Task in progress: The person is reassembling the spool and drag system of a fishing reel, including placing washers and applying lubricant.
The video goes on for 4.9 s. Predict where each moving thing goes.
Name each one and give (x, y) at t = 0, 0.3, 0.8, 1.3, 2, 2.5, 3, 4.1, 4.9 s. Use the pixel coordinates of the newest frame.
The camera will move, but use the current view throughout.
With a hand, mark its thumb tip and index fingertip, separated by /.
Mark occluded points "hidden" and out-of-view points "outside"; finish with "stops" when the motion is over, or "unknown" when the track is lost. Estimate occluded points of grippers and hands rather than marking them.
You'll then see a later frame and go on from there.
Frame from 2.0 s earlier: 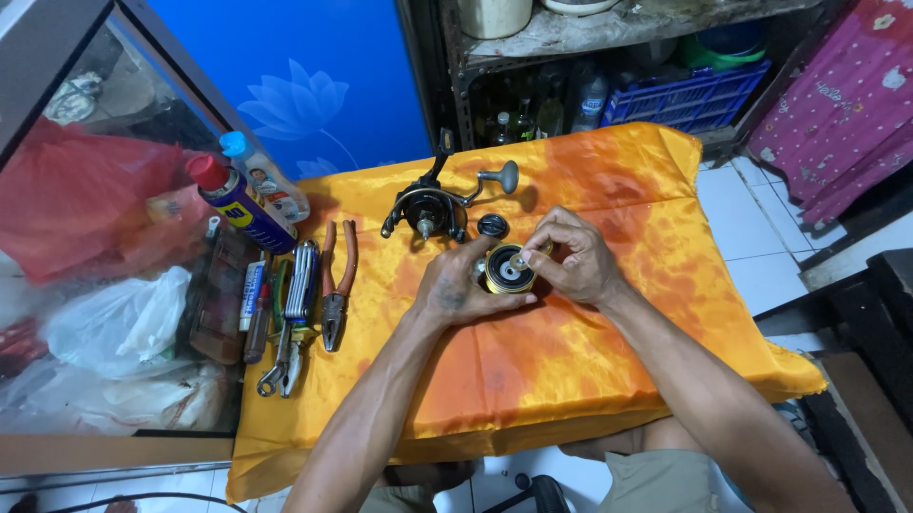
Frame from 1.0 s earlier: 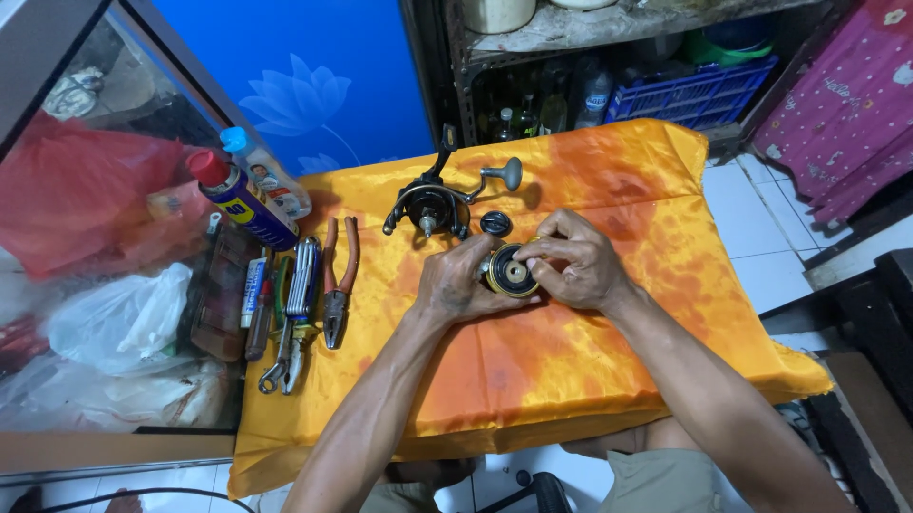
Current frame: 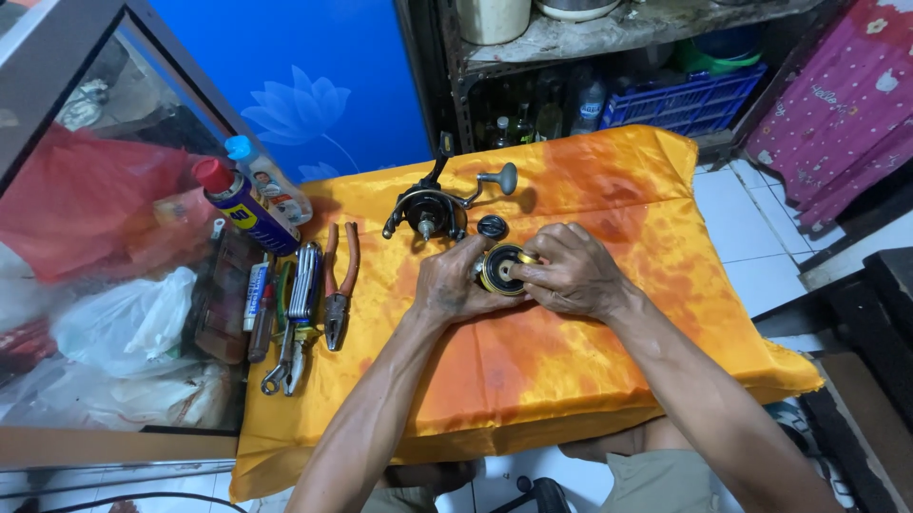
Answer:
small gold round cap: (528, 258) (538, 239) (521, 233) hidden hidden hidden hidden hidden hidden
left hand: (527, 299)/(498, 255) (529, 298)/(497, 255) (526, 293)/(495, 252) (523, 289)/(495, 246) (516, 287)/(492, 242) (517, 283)/(489, 244) (519, 289)/(490, 245) (520, 302)/(505, 240) (519, 294)/(503, 240)
right hand: (518, 273)/(520, 272) (531, 252)/(534, 211) (524, 243)/(522, 217) (515, 266)/(514, 263) (516, 277)/(511, 273) (515, 281)/(506, 270) (514, 284)/(508, 259) (506, 295)/(510, 259) (508, 290)/(503, 265)

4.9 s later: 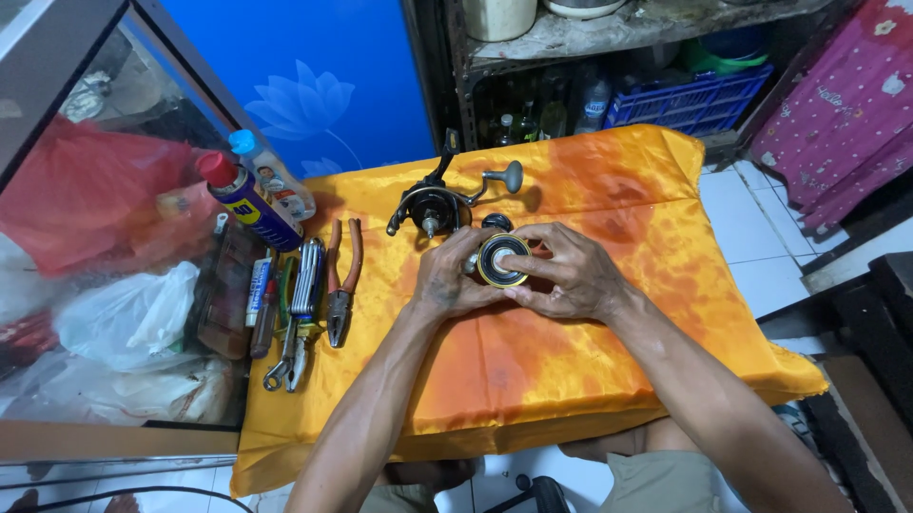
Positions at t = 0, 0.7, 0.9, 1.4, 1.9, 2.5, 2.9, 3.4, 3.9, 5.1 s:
silver metal drag washer: (504, 259) (503, 260) (506, 260) (509, 264) (508, 262) (510, 270) stops
left hand: (522, 291)/(506, 237) (522, 290)/(503, 239) (522, 292)/(504, 241) (522, 291)/(506, 242) (522, 291)/(505, 241) (524, 299)/(505, 250) (524, 300)/(505, 251) (528, 296)/(499, 253) (533, 301)/(500, 256) (516, 313)/(508, 263)
right hand: (511, 287)/(505, 262) (508, 286)/(510, 262) (506, 289)/(503, 264) (504, 287)/(519, 265) (504, 289)/(509, 271) (509, 279)/(521, 263) (515, 266)/(518, 263) (519, 258)/(520, 253) (520, 263)/(526, 253) (532, 230)/(527, 215)

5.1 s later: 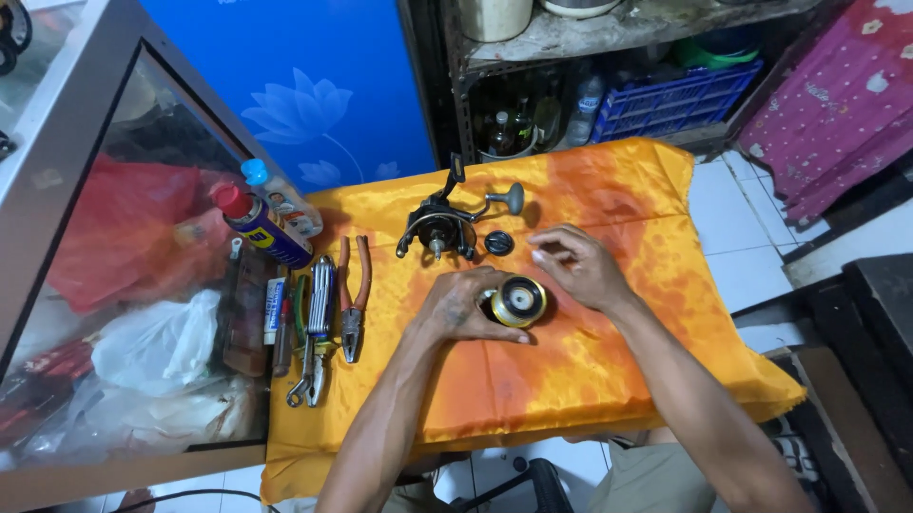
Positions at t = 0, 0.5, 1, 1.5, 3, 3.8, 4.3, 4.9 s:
black and gold reel spool: (518, 301) (504, 304) (504, 295) (503, 295) (504, 308) (512, 314) (528, 307) (546, 299)
black round drag knob: (498, 244) (496, 242) (513, 243) (516, 239) (519, 256) stops
silver metal drag washer: (522, 298) (505, 302) (505, 298) (504, 296) (509, 304) (516, 304) (541, 301) (568, 297)
left hand: (525, 341)/(516, 291) (518, 341)/(510, 293) (520, 333)/(510, 286) (519, 332)/(510, 285) (526, 331)/(509, 288) (528, 328)/(510, 282) (548, 290)/(555, 277) (551, 322)/(535, 268)
right hand: (537, 258)/(532, 242) (502, 253)/(488, 236) (524, 234)/(513, 235) (527, 230)/(511, 222) (527, 332)/(517, 312) (523, 338)/(534, 323) (576, 282)/(561, 256) (610, 282)/(589, 257)

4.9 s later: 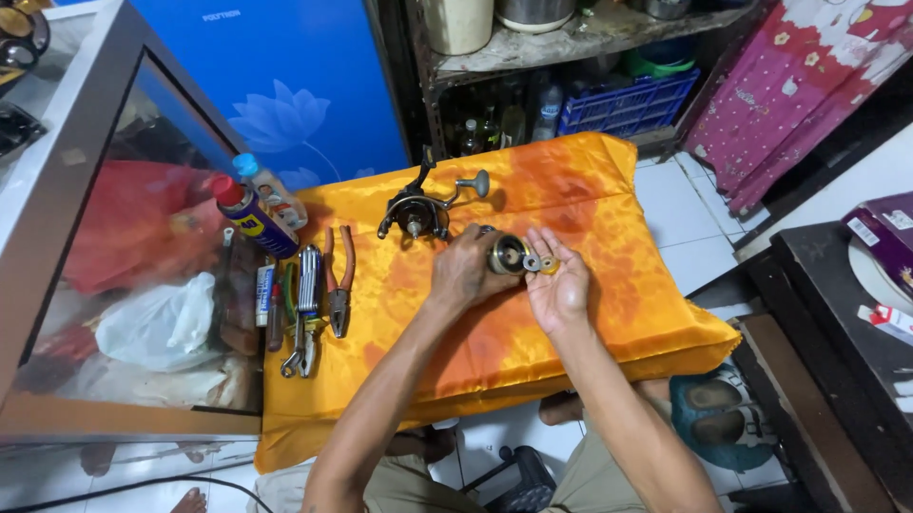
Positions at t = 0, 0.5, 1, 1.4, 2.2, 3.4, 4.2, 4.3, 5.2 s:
black and gold reel spool: (508, 255) (486, 255) (485, 242) (485, 242) (485, 242) (482, 263) (480, 268) stops
brown drag washer: (511, 256) (488, 254) hidden hidden hidden (486, 264) (485, 268) (485, 267) hidden
silver metal drag washer: (531, 262) (523, 268) (524, 268) (511, 260) (483, 241) hidden (506, 264) (505, 263) (484, 264)
small gold round cap: (548, 265) (542, 270) (542, 270) (535, 269) (530, 246) hidden (542, 273) hidden hidden
left hand: (516, 284)/(500, 237) (512, 288)/(483, 235) (516, 276)/(517, 265) (506, 261)/(509, 256) (475, 238)/(480, 238) (500, 288)/(483, 246) (507, 292)/(470, 262) stops
right hand: (565, 245)/(547, 226) (559, 251)/(538, 234) (555, 253)/(539, 225) (543, 251)/(529, 223) (490, 249)/(486, 236) (497, 302)/(501, 299) (512, 270)/(501, 257) (511, 268)/(503, 255) (491, 265)/(492, 265)

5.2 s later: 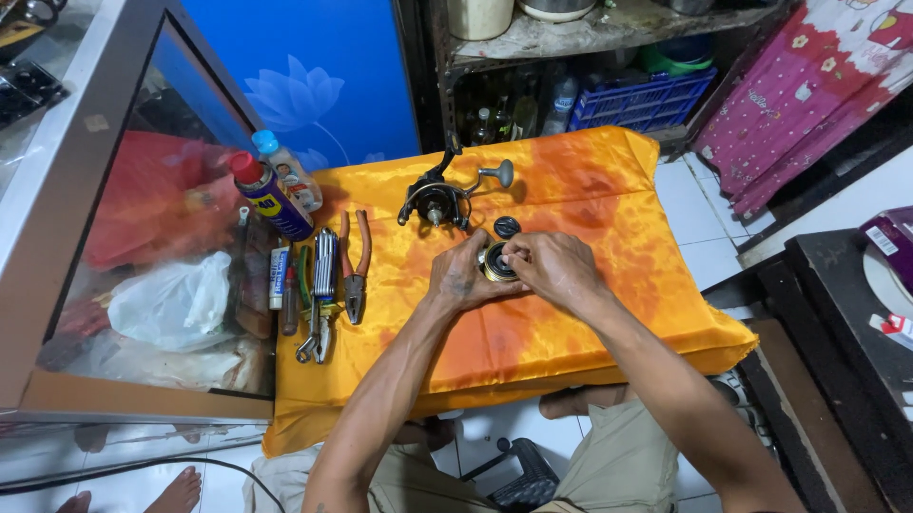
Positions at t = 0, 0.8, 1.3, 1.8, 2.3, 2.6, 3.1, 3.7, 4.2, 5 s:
black and gold reel spool: (499, 264) (506, 267) (506, 272) (507, 278) (498, 266) (501, 265) (506, 268) (511, 280) stops
silver metal drag washer: (505, 259) (506, 267) (505, 271) (507, 276) (501, 268) (504, 266) (509, 269) (513, 281) stops
left hand: (525, 287)/(491, 255) (523, 292)/(493, 258) (525, 291)/(494, 260) (525, 298)/(496, 265) (522, 290)/(487, 256) (523, 289)/(488, 257) (523, 293)/(490, 256) (524, 309)/(524, 239) (523, 321)/(523, 254) (529, 300)/(500, 270)
right hand: (513, 261)/(513, 261) (522, 291)/(514, 275) (525, 293)/(510, 276) (528, 301)/(515, 284) (527, 297)/(519, 250) (515, 291)/(520, 252) (509, 302)/(516, 252) (531, 308)/(515, 254) (534, 310)/(509, 264) (525, 310)/(525, 295)

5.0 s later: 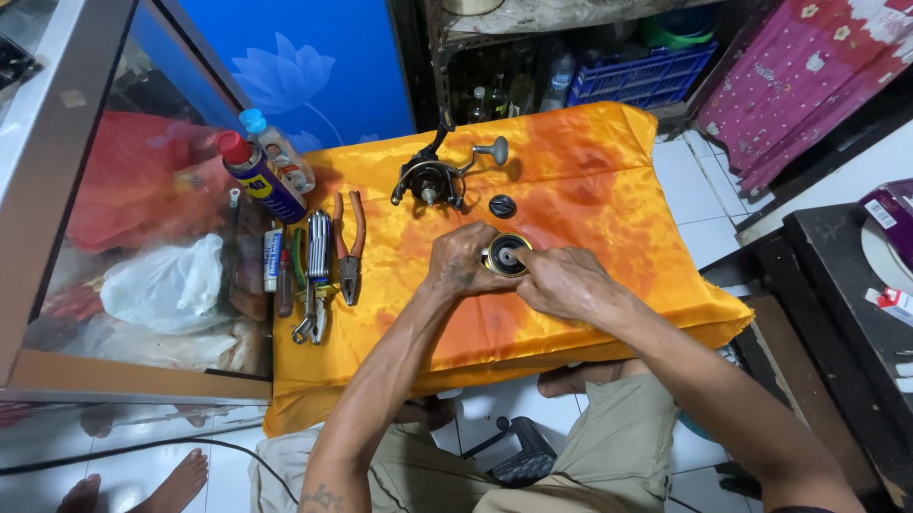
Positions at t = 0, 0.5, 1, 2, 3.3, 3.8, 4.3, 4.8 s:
right hand: (523, 287)/(524, 273) (522, 289)/(509, 264) (525, 283)/(515, 264) (519, 290)/(508, 274) (524, 302)/(504, 256) (522, 304)/(508, 252) (525, 286)/(516, 269) (526, 291)/(526, 275)

